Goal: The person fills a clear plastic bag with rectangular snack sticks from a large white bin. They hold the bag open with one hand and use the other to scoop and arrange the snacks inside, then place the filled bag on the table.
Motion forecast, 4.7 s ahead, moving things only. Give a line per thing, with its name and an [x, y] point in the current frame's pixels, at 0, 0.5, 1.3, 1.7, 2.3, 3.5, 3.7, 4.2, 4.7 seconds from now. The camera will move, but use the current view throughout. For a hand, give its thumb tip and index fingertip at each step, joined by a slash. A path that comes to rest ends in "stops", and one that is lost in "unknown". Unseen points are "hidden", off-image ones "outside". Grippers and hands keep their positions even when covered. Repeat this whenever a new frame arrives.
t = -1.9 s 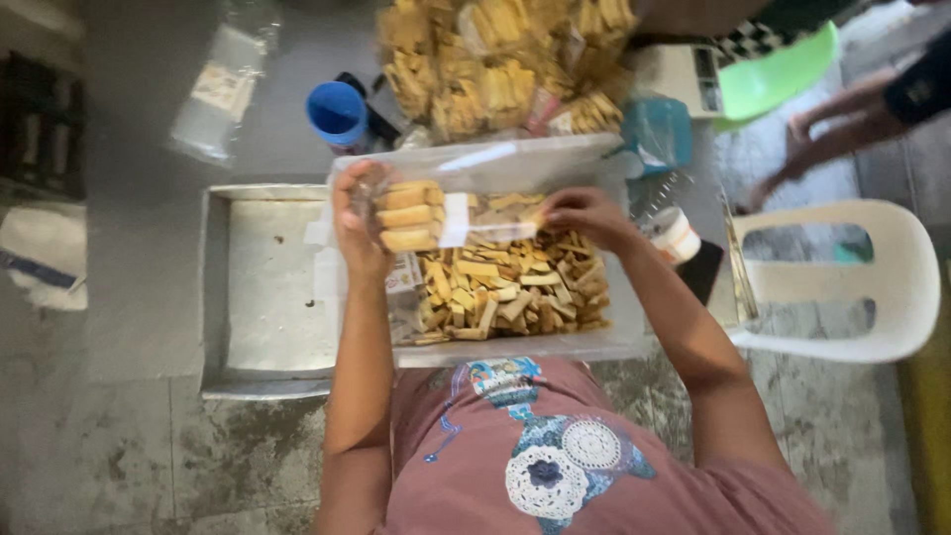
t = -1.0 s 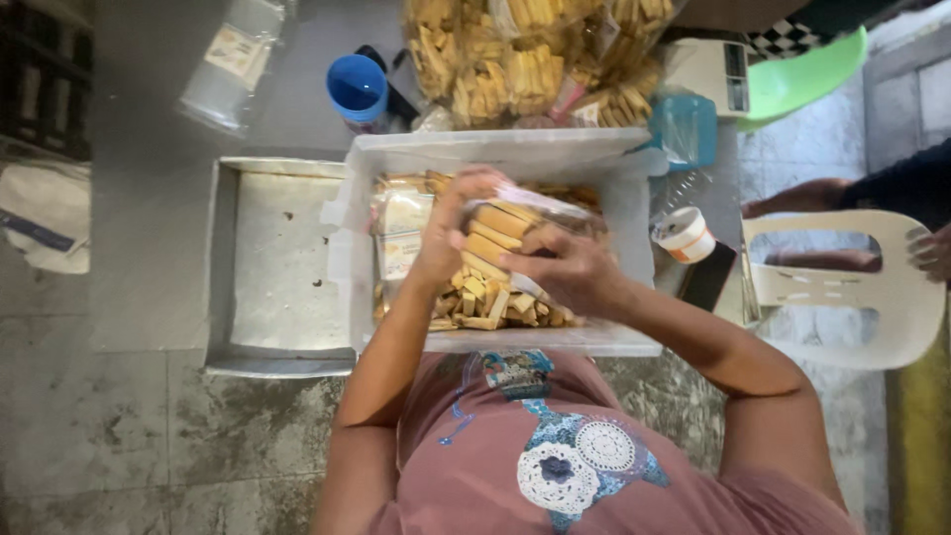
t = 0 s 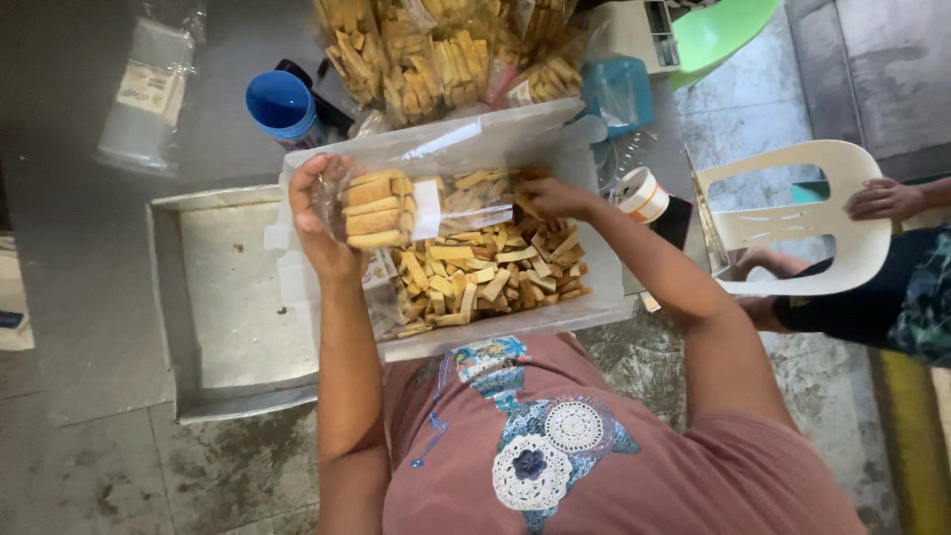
right hand: [522, 204]/[510, 198] [497, 194]/[500, 189] [503, 190]/[505, 186] [513, 175]/[509, 183] [503, 187]/[506, 180] [518, 202]/[511, 175] [513, 191]/[521, 187] [500, 203]/[496, 192] [501, 190]/[509, 181]

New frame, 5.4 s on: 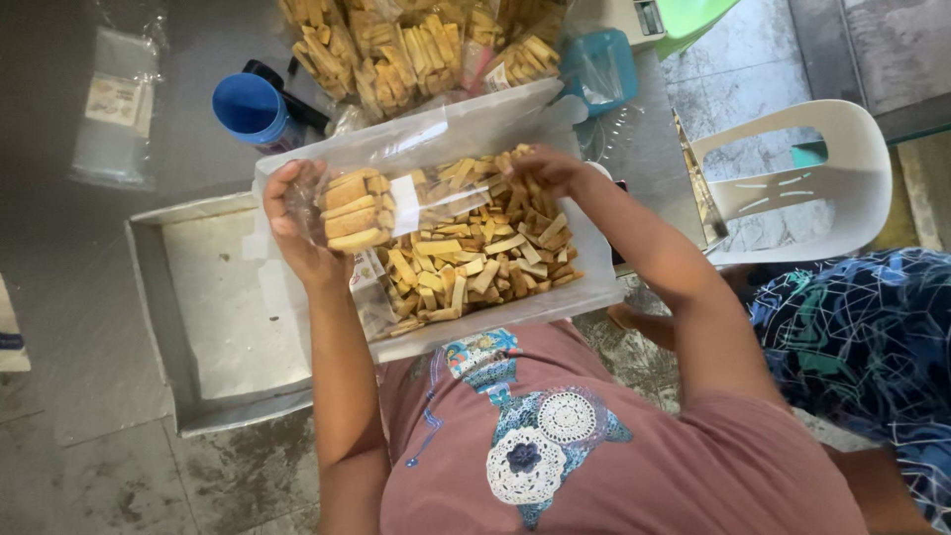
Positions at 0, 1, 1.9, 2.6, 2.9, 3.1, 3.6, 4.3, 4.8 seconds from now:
handful of golden snack sticks: hidden hidden hidden hidden [508, 247] [506, 242] [510, 242] [506, 236] [512, 268]
right hand: [506, 170]/[500, 170] [553, 264]/[553, 236] [516, 238]/[503, 195] [521, 256]/[502, 231] [523, 259]/[500, 236] [522, 257]/[498, 236] [521, 259]/[516, 240] [520, 248]/[509, 233] [526, 292]/[510, 276]

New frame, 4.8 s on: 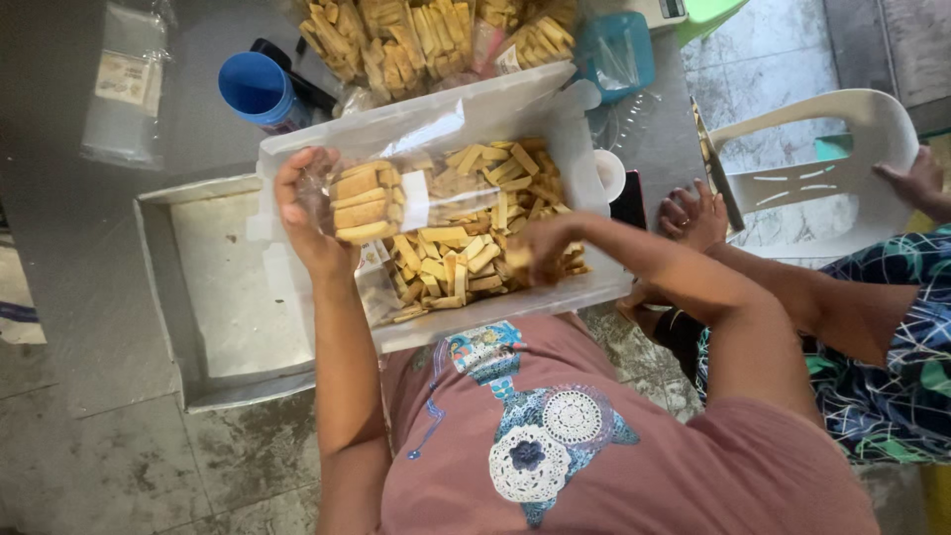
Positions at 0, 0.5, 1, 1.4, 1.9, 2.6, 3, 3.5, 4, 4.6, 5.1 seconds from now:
clear plastic bag of snack sticks: [401, 199] [413, 206] [438, 193] [443, 183] [434, 180] [447, 180] [466, 185] [485, 193] [479, 188] [462, 191] [478, 196]
handful of golden snack sticks: [519, 256] [530, 214] [489, 182] [479, 192] [470, 186] [492, 189] [506, 201] hidden hidden [490, 199] hidden
left hand: [286, 213]/[305, 157] [301, 215]/[325, 158] [347, 203]/[361, 143] [337, 190]/[367, 121] [313, 190]/[350, 130] [335, 206]/[366, 131] [364, 220]/[391, 134] [398, 228]/[412, 135] [385, 211]/[400, 132] [369, 202]/[386, 134] [370, 209]/[402, 137]
right hand: [532, 281]/[517, 264] [532, 246]/[510, 223] [512, 210]/[509, 193] [487, 236]/[470, 153] [502, 176]/[497, 144] [508, 171]/[522, 156] [498, 179]/[501, 159] [489, 188]/[480, 170] [488, 172]/[478, 154] [515, 207]/[505, 188] [504, 209]/[496, 195]

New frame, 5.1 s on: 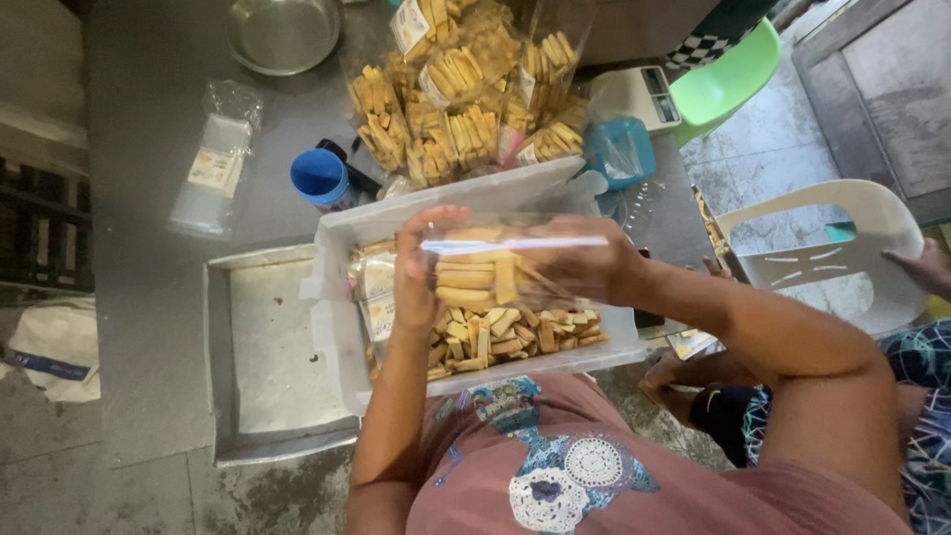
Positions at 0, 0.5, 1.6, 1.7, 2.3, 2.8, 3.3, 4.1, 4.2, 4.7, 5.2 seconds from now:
left hand: [409, 271]/[439, 213] [420, 275]/[448, 217] [417, 279]/[448, 221] [418, 278]/[450, 221] [420, 279]/[457, 222] [409, 267]/[443, 216] [421, 267]/[458, 217] [409, 254]/[449, 215] [409, 249]/[448, 214] [422, 255]/[470, 214] [436, 265]/[475, 218]
right hand: [527, 276]/[521, 262] [519, 273]/[496, 260] [527, 305]/[494, 269] [528, 307]/[501, 281] [508, 297]/[485, 272] [515, 295]/[507, 272] [516, 296]/[491, 279] [534, 290]/[533, 249] [535, 292]/[518, 250] [518, 327]/[494, 317] [497, 324]/[489, 315]

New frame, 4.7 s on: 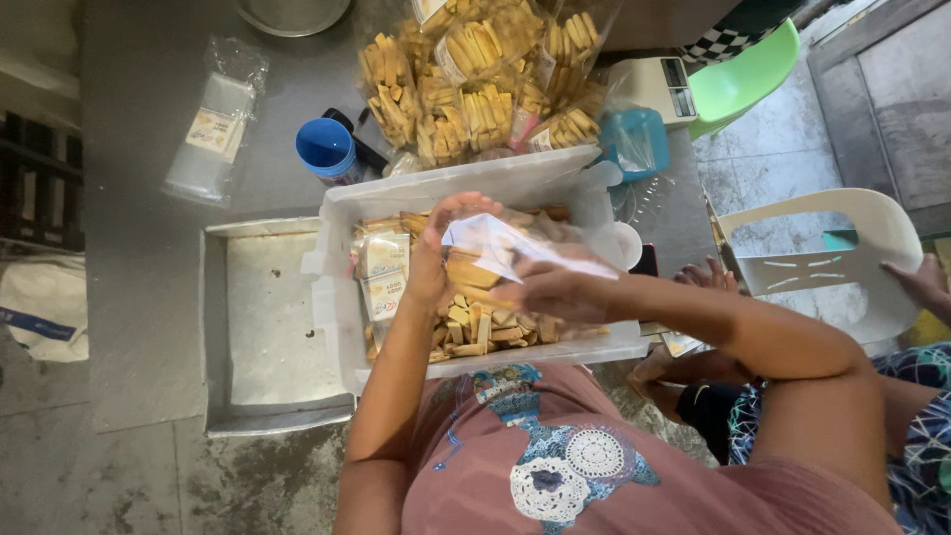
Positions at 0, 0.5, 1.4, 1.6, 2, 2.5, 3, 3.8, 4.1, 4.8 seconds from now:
left hand: [427, 236]/[478, 197] [441, 247]/[482, 201] [427, 236]/[468, 190] [436, 246]/[480, 195] [427, 274]/[451, 201] [426, 281]/[444, 202] [442, 299]/[454, 213] [443, 280]/[456, 198] [424, 269]/[446, 198] [449, 278]/[469, 202]
right hand: [517, 314]/[493, 303] [498, 311]/[489, 301] [529, 289]/[513, 277] [505, 303]/[498, 288] [548, 260]/[553, 223] [558, 248]/[548, 232] [543, 253]/[542, 224] [531, 249]/[538, 225] [552, 249]/[553, 231] [526, 246]/[534, 243]

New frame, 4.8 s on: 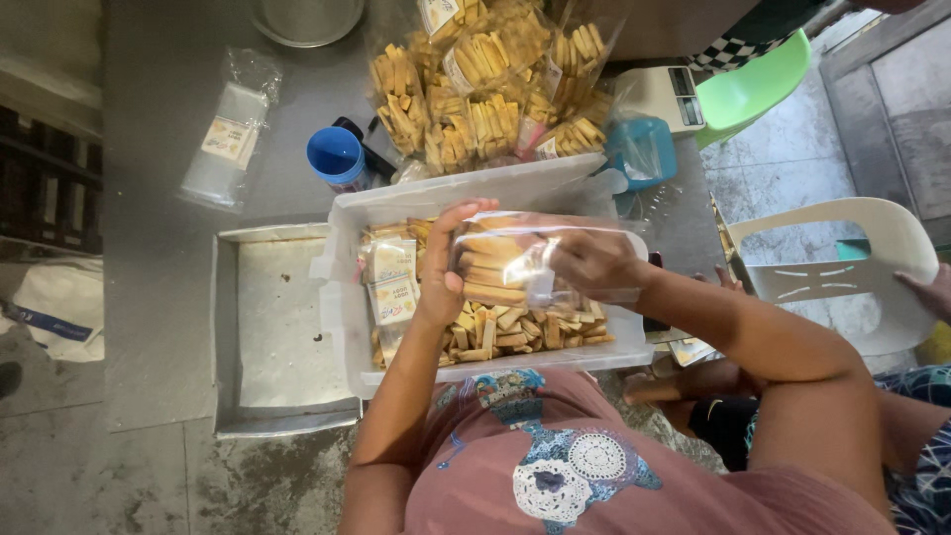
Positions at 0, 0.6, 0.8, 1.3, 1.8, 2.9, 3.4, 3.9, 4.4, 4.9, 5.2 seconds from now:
clear plastic bag of snack sticks: [526, 262] [512, 247] [481, 214] [489, 205] [484, 208] [483, 212] [485, 215] [484, 224] [509, 257] [518, 266] [509, 257]
handful of golden snack sticks: hidden hidden hidden hidden hidden hidden hidden [559, 295] [579, 274] [547, 271] [557, 268]
left hand: [454, 283]/[476, 209] [425, 264]/[448, 203] [390, 224]/[410, 172] [402, 207]/[424, 166] [398, 209]/[424, 173] [390, 213]/[419, 180] [392, 215]/[421, 179] [391, 218]/[428, 182] [429, 242]/[467, 199] [454, 267]/[492, 222] [432, 247]/[474, 209]
right hand: [531, 253]/[540, 250] [554, 258]/[548, 243] [572, 210]/[575, 201] [554, 245]/[554, 231] [556, 284]/[557, 256] [549, 277]/[551, 276] [542, 292]/[536, 270] [552, 313]/[541, 289] [575, 288]/[573, 276] [514, 278]/[519, 264] [543, 289]/[532, 252]

